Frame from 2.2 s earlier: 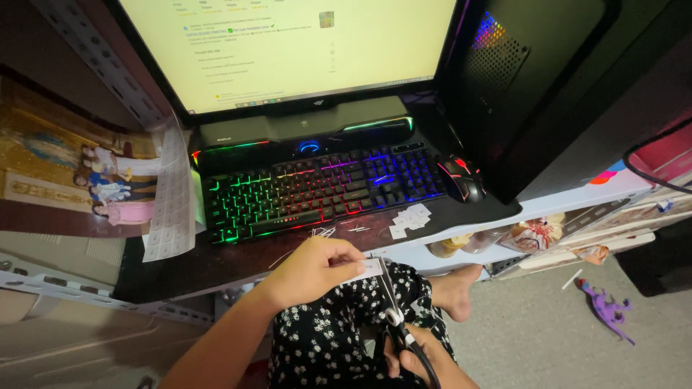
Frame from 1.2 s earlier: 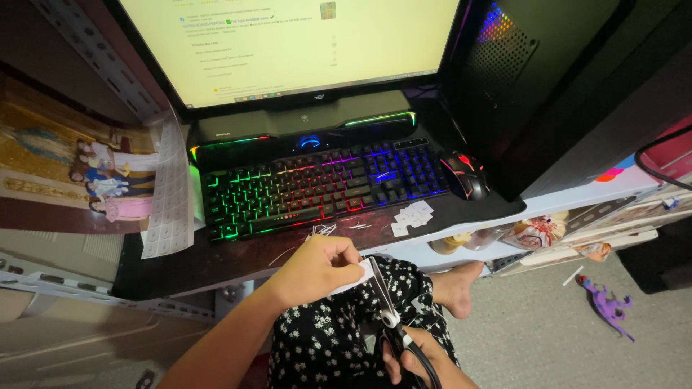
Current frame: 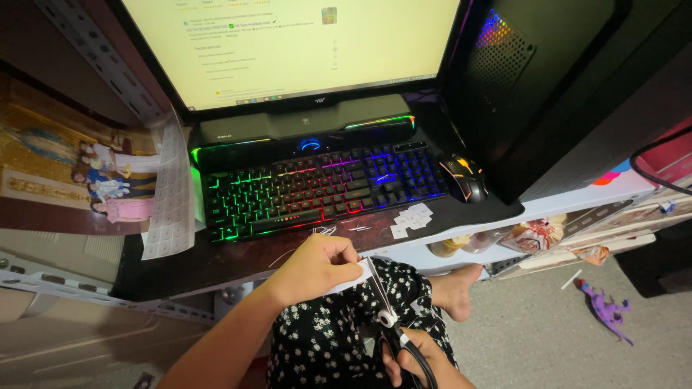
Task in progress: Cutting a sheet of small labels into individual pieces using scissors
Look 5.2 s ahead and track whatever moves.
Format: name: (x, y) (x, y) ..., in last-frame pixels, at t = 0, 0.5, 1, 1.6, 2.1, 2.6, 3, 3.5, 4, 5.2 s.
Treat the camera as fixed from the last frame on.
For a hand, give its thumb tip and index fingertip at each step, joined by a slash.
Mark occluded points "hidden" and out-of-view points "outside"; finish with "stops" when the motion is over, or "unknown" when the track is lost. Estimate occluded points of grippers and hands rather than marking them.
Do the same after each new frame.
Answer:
white strip of labels: (349, 280) (347, 279) (342, 271) (324, 295) (323, 297) (323, 298) (324, 298) (326, 299) (343, 260) (356, 273)
left hand: (360, 273)/(350, 276) (357, 270)/(348, 273) (365, 252)/(375, 249) (365, 276)/(382, 261) (363, 275)/(384, 260) (365, 276)/(383, 262) (366, 277)/(384, 261) (368, 278)/(385, 264) (393, 241)/(412, 224) (362, 273)/(377, 236)
right hand: (401, 348)/(390, 368) (399, 345)/(387, 362) (404, 347)/(392, 364) (402, 349)/(396, 366) (402, 347)/(391, 364) (402, 351)/(391, 363) (399, 350)/(392, 363) (400, 348)/(394, 366) (386, 351)/(396, 365) (400, 350)/(390, 365)

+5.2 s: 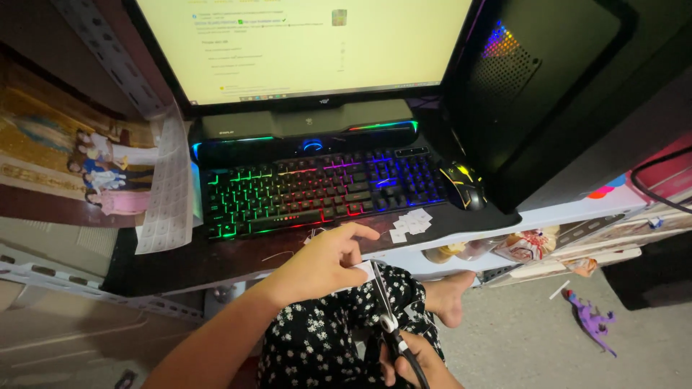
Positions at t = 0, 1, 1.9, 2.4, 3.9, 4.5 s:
black-handled scissors: (389, 324) (386, 324) (386, 324) (385, 322) (408, 314) (406, 313)
white strip of labels: (357, 276) (356, 278) (356, 277) (354, 278) (329, 293) (329, 293)
left hand: (364, 276)/(379, 240) (362, 277)/(380, 239) (364, 278)/(382, 245) (362, 277)/(381, 244) (383, 269)/(408, 257) (384, 270)/(406, 256)
right hand: (399, 355)/(387, 370) (398, 355)/(386, 370) (398, 355)/(385, 368) (395, 353)/(388, 369) (416, 345)/(404, 357) (413, 344)/(400, 352)

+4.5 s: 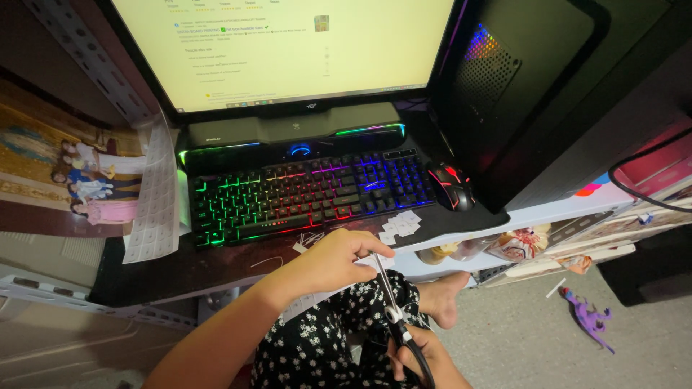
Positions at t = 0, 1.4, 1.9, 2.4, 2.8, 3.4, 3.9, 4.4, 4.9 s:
black-handled scissors: (395, 316) (407, 264) (413, 252) (370, 296) (360, 298) (360, 299) (360, 297) (378, 299) (394, 300)
white strip of labels: (316, 297) (359, 289) (323, 279) (296, 258) (283, 272) (283, 273) (285, 272) (310, 260) (326, 257)
left hand: (370, 273)/(393, 258) (366, 305)/(386, 239) (349, 295)/(346, 305) (334, 250)/(346, 247) (324, 260)/(327, 256) (324, 261)/(323, 265) (325, 259)/(325, 263) (349, 250)/(354, 245) (371, 251)/(374, 249)
right hand: (401, 347)/(390, 355) (370, 295)/(378, 284) (369, 279)/(377, 269) (369, 321)/(359, 328) (366, 324)/(357, 340) (367, 325)/(354, 338) (364, 325)/(357, 337) (386, 325)/(368, 345) (400, 328)/(382, 340)

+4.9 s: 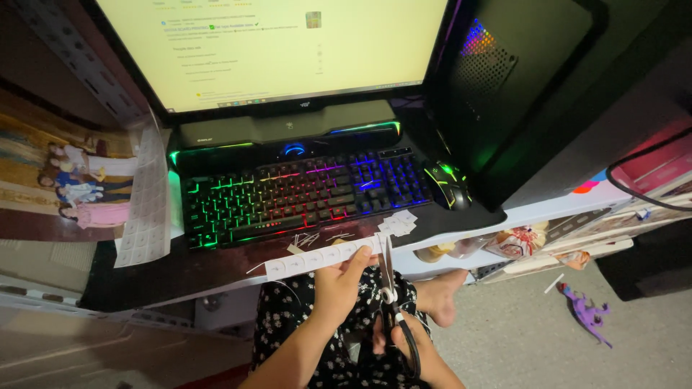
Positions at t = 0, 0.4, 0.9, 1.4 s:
left hand: (367, 250)/(371, 249) (380, 254)/(380, 248) stops

